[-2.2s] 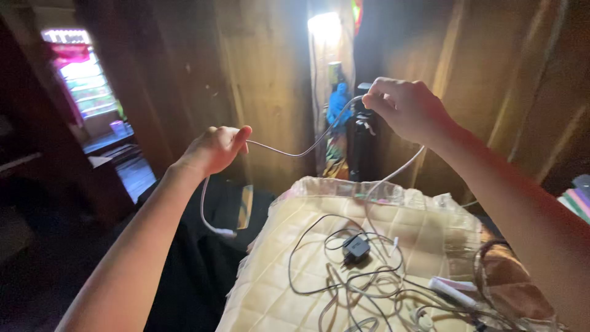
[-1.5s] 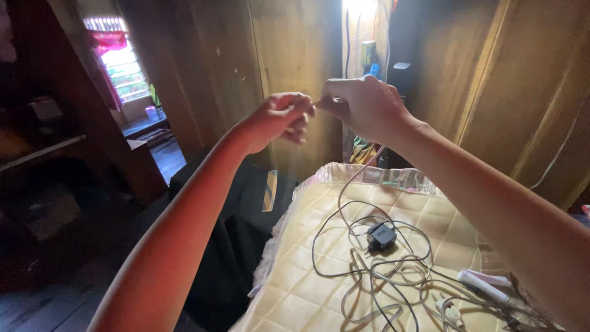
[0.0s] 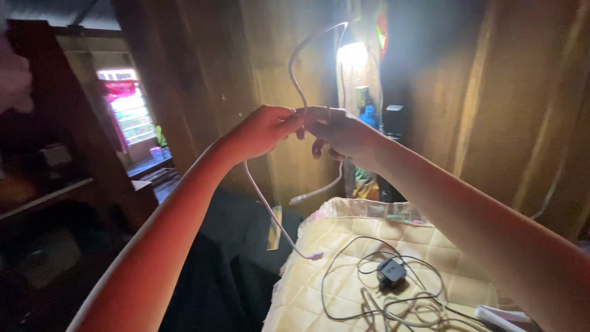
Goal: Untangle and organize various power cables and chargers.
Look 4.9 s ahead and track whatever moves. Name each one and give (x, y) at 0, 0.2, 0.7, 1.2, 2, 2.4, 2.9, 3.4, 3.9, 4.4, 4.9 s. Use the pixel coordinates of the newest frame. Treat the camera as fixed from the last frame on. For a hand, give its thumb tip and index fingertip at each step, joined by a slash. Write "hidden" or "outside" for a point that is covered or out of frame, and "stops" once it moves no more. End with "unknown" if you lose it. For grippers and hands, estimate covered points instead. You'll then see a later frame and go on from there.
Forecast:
white charging cable: (309, 41) (332, 38) (460, 118) (488, 120) (403, 189) (393, 145) (371, 126) (347, 125) (284, 150) (344, 168) (435, 118)
left hand: (303, 121)/(301, 138) (326, 128)/(319, 144) (327, 135)/(324, 146) (346, 134)/(342, 141) (314, 131)/(303, 123) (364, 119)/(366, 119) (309, 132)/(303, 136) (266, 131)/(257, 132) (290, 131)/(277, 137) (361, 127)/(350, 131) (437, 119)/(422, 123)
right hand: (303, 124)/(290, 115) (331, 117)/(324, 112) (499, 94)/(497, 102) (555, 105)/(549, 112) (466, 104)/(450, 114) (385, 112)/(385, 113) (463, 115)/(464, 124) (506, 117)/(507, 125) (325, 140)/(328, 129) (375, 147)/(378, 111) (448, 123)/(451, 119)

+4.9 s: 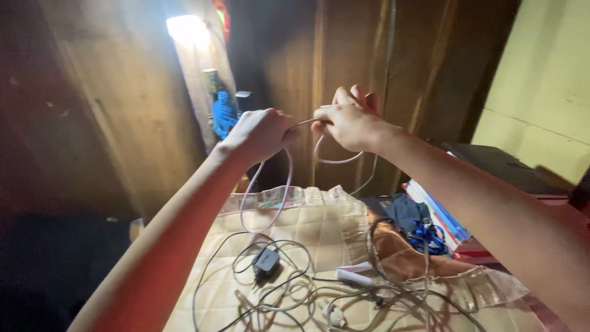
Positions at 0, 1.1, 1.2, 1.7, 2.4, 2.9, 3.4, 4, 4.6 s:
white charging cable: (300, 125) (310, 99) (310, 96) (290, 105) (291, 103) (292, 99) (333, 111) (278, 156) (271, 234)
left hand: (301, 128)/(288, 132) (187, 120)/(181, 134) (176, 117)/(174, 129) (136, 138)/(142, 144) (214, 137)/(217, 150) (226, 120)/(228, 129) (250, 80)/(250, 94) (232, 115)/(237, 115) (260, 198)/(263, 191)
right hand: (314, 131)/(316, 124) (372, 89)/(371, 101) (364, 88)/(369, 101) (380, 81)/(377, 87) (349, 57)/(350, 77) (336, 70)/(337, 85) (307, 42)/(304, 65) (294, 165)/(291, 166) (286, 251)/(281, 247)

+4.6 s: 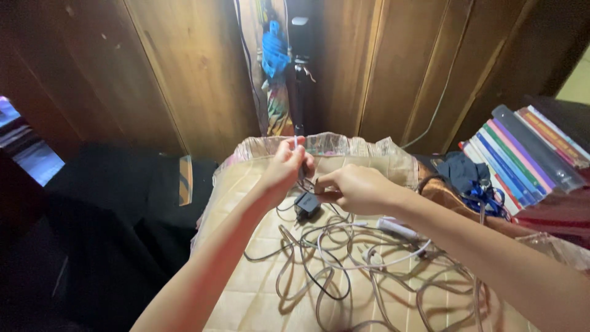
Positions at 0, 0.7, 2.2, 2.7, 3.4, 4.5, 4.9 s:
white charging cable: (312, 184) (316, 200) (311, 198) (312, 188) (323, 207) (314, 214) (317, 184)
left hand: (304, 149)/(306, 142) (312, 181)/(320, 180) (299, 180)/(310, 209) (290, 156)/(307, 156) (321, 188)/(328, 218) (317, 195)/(324, 221) (295, 170)/(310, 180)
right hand: (327, 201)/(321, 197) (317, 201)/(313, 197) (323, 191)/(322, 189) (319, 202)/(318, 200) (323, 197)/(324, 206) (325, 204)/(329, 206) (332, 187)/(321, 189)

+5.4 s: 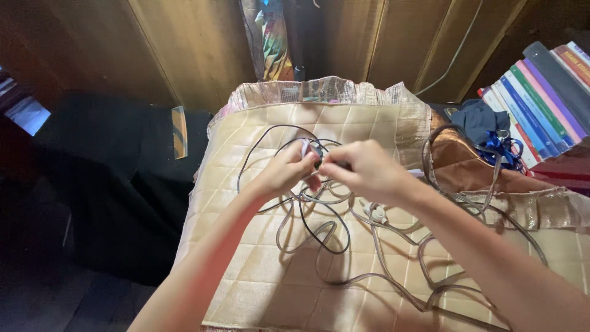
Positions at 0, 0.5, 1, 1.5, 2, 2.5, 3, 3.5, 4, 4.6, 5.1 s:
white charging cable: (311, 155) (335, 174) (326, 154) (329, 149) (327, 150) (321, 153) (320, 159) (324, 152) (382, 136) (498, 110) (490, 112)
left hand: (311, 150)/(312, 155) (326, 161)/(312, 181) (316, 133)/(319, 150) (325, 140)/(327, 152) (317, 143)/(317, 154) (317, 144)/(316, 158) (315, 146)/(314, 154) (317, 143)/(317, 147) (374, 129)/(375, 118) (487, 117)/(481, 105) (479, 118)/(476, 105)
right hand: (324, 171)/(318, 175) (331, 148)/(322, 152) (339, 127)/(318, 129) (332, 150)/(321, 152) (330, 148)/(340, 128) (328, 167)/(325, 153) (328, 173)/(324, 159) (337, 147)/(343, 145) (372, 137)/(370, 113) (504, 122)/(496, 113) (492, 121)/(503, 104)

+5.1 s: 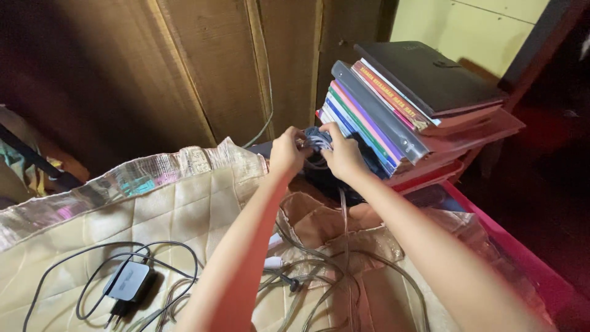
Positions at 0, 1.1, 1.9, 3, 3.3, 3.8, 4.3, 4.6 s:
white charging cable: (315, 144) (309, 166) stops
black charger with cord: (130, 282) (130, 282) (129, 275) (0, 270) outside outside outside outside
left hand: (311, 149)/(304, 137) (129, 257)/(108, 228) (121, 289)/(112, 273) outside outside outside/(25, 256) outside outside
right hand: (322, 150)/(325, 131) (183, 237)/(174, 200) (136, 286)/(131, 260) outside/(27, 244) outside outside outside outside

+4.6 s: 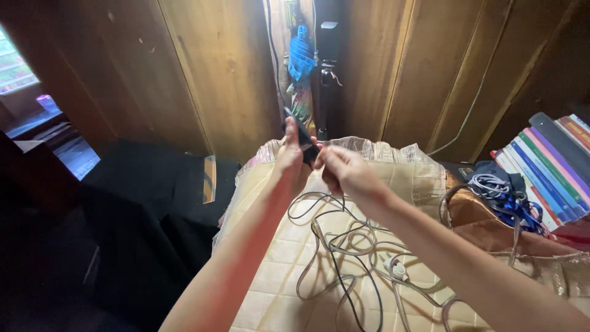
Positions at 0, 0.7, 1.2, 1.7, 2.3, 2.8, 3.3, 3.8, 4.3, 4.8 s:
black charger with cord: (302, 140) (301, 147) (316, 190) (327, 172) (316, 182) (285, 187) (311, 215) (345, 195) (310, 165) (282, 161)
left hand: (286, 121)/(306, 134) (277, 130)/(308, 138) (313, 164)/(306, 181) (341, 178)/(327, 165) (302, 167)/(310, 181) (257, 176)/(286, 181) (311, 194)/(306, 218) (350, 189)/(335, 186) (307, 163)/(301, 156) (247, 154)/(285, 154)
right hand: (324, 149)/(316, 167) (328, 185)/(335, 201) (343, 191)/(361, 189) (361, 143)/(374, 141) (327, 209)/(327, 214) (314, 233)/(316, 247) (327, 205)/(333, 202) (363, 184)/(362, 194) (328, 190)/(325, 191) (317, 204)/(316, 219)

